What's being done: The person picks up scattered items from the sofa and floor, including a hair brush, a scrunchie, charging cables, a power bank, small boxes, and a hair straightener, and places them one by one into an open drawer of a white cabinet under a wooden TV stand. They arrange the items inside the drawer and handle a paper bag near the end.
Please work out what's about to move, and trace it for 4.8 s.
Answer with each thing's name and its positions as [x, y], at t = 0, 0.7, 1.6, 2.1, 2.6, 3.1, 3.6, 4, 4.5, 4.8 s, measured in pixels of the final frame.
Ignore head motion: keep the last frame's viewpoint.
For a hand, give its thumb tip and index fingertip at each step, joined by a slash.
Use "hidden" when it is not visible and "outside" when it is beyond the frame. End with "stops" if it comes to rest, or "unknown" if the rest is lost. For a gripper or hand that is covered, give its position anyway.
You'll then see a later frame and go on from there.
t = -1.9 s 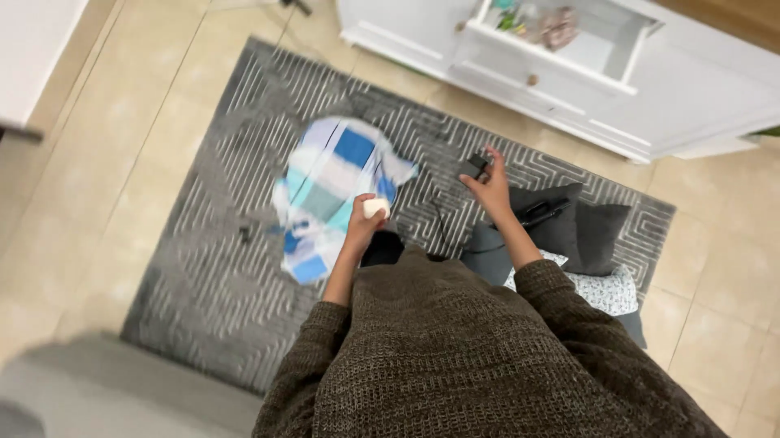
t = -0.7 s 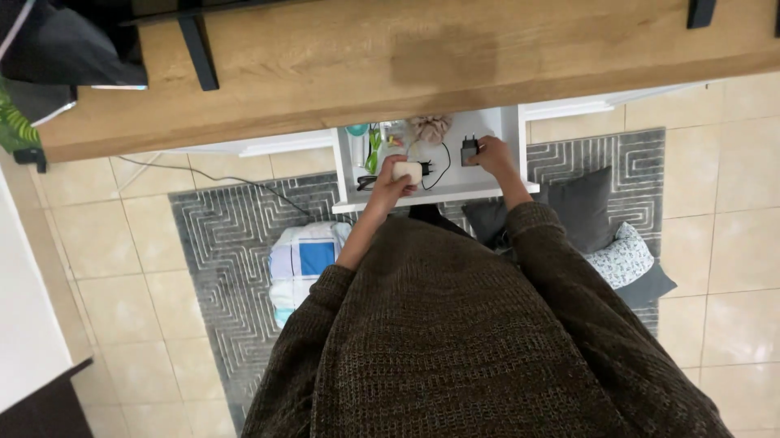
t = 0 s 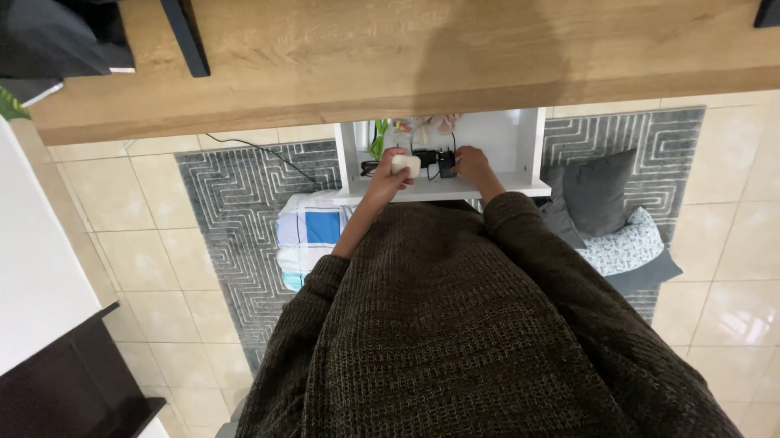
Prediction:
small cream-white case: [406, 165] [481, 157] [466, 170] hidden hidden hidden hidden hidden hidden hidden
left hand: [408, 170]/[404, 152] [447, 178]/[446, 156] [396, 187]/[397, 184] [458, 294]/[469, 297] outside outside outside outside outside outside
right hand: [450, 171]/[454, 155] [478, 156]/[488, 148] [474, 177]/[479, 170] [455, 346]/[463, 340] outside outside outside outside outside outside

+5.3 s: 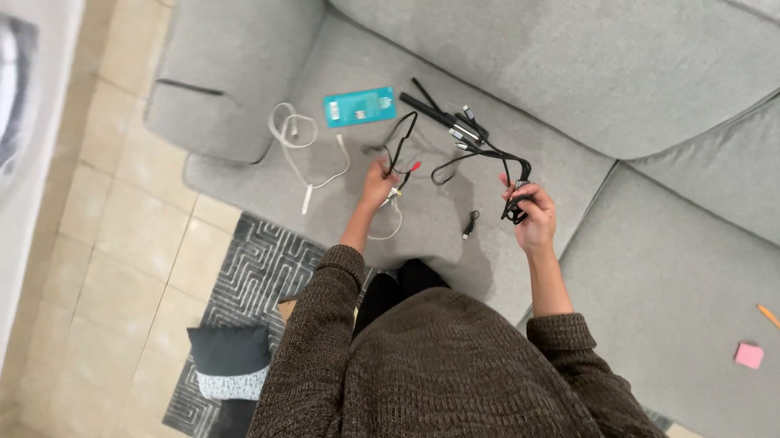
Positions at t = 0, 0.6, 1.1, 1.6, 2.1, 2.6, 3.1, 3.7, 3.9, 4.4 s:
black multi-head charging cable: [509, 180] [353, 354] outside outside outside outside outside outside outside outside
black RCA cable with colored plugs: [397, 152] [263, 322] outside outside outside outside outside outside outside outside
left hand: [396, 175]/[391, 163] [288, 348]/[278, 342] outside outside outside outside outside outside outside outside
right hand: [519, 205]/[519, 197] [377, 356]/[361, 364] outside outside outside outside outside outside outside outside

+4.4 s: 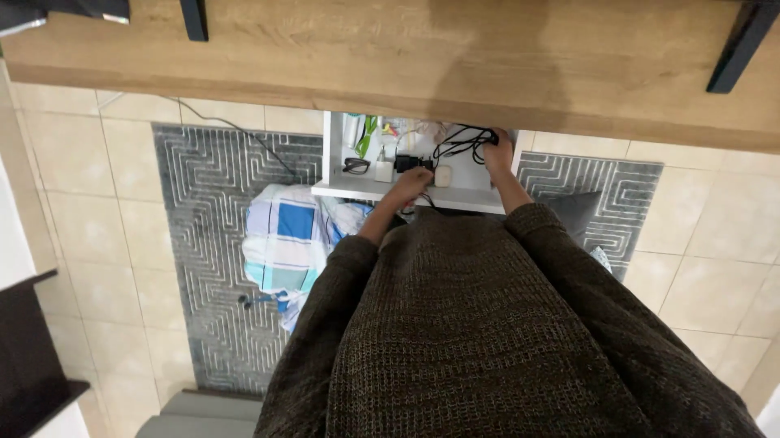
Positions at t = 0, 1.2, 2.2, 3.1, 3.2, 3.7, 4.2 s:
black multi-head charging cable: [473, 141] [456, 146] [473, 158] [479, 151] [482, 151] [479, 161] [479, 161]
black RCA cable with colored plugs: [422, 198] [384, 185] [383, 184] [417, 172] [414, 156] [405, 157] [397, 152]
left hand: [435, 169]/[435, 175] [407, 181]/[411, 177] [411, 183]/[412, 174] [419, 161]/[428, 157] [417, 161]/[427, 156] [419, 168]/[428, 165] [355, 171]/[367, 163]
right hand: [485, 140]/[491, 122] [441, 168]/[465, 121] [474, 161]/[475, 148] [479, 164]/[477, 148] [483, 163]/[484, 143] [440, 187]/[441, 131] [427, 158]/[440, 158]

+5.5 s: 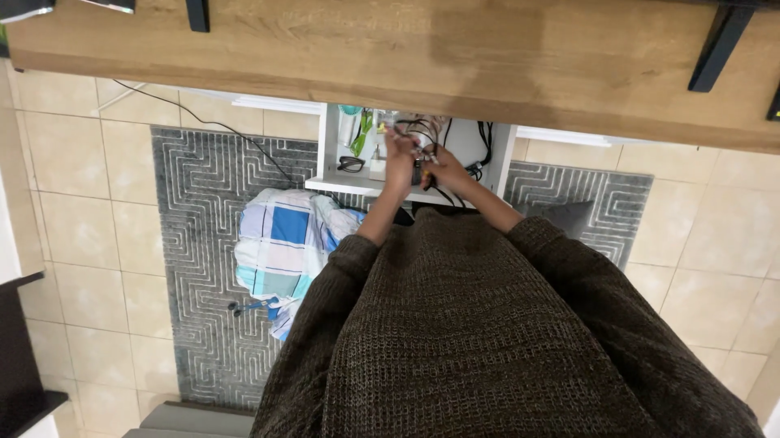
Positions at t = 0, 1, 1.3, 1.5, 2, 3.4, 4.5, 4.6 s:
black RCA cable with colored plugs: [427, 170] [456, 144] [453, 143] hidden hidden hidden hidden hidden
left hand: [407, 142]/[402, 130] [402, 180]/[399, 169] [393, 185]/[392, 175] [369, 192]/[369, 182] [317, 363]/[314, 354] outside outside outside
right hand: [424, 164]/[421, 155] [453, 161]/[469, 130] [460, 162]/[457, 135] [436, 163]/[428, 142] [287, 321]/[275, 328] outside outside outside

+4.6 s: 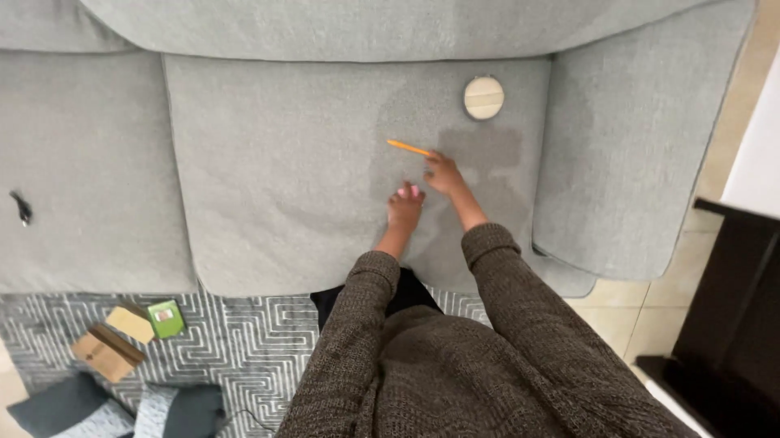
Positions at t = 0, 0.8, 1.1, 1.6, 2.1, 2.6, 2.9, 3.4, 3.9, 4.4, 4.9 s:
small pink pad: [408, 191] [266, 340] outside outside outside outside outside outside outside outside outside
orange pen: [411, 148] [310, 249] outside outside outside outside outside outside outside outside outside
left hand: [417, 202]/[420, 192] [273, 346]/[249, 338] outside outside outside outside outside outside outside outside outside
right hand: [421, 172]/[421, 156] [317, 274]/[312, 268] outside outside outside outside outside outside outside outside outside

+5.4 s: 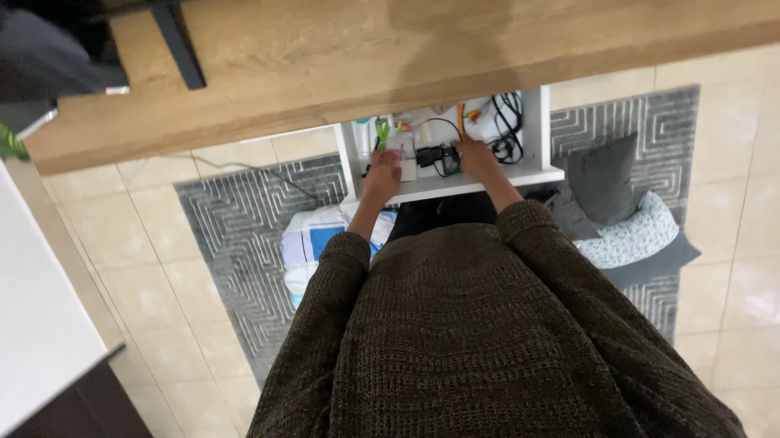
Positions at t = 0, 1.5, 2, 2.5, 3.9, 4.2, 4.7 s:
left hand: [397, 169]/[394, 157] outside outside outside outside outside outside
right hand: [465, 157]/[454, 144] outside outside outside outside outside outside

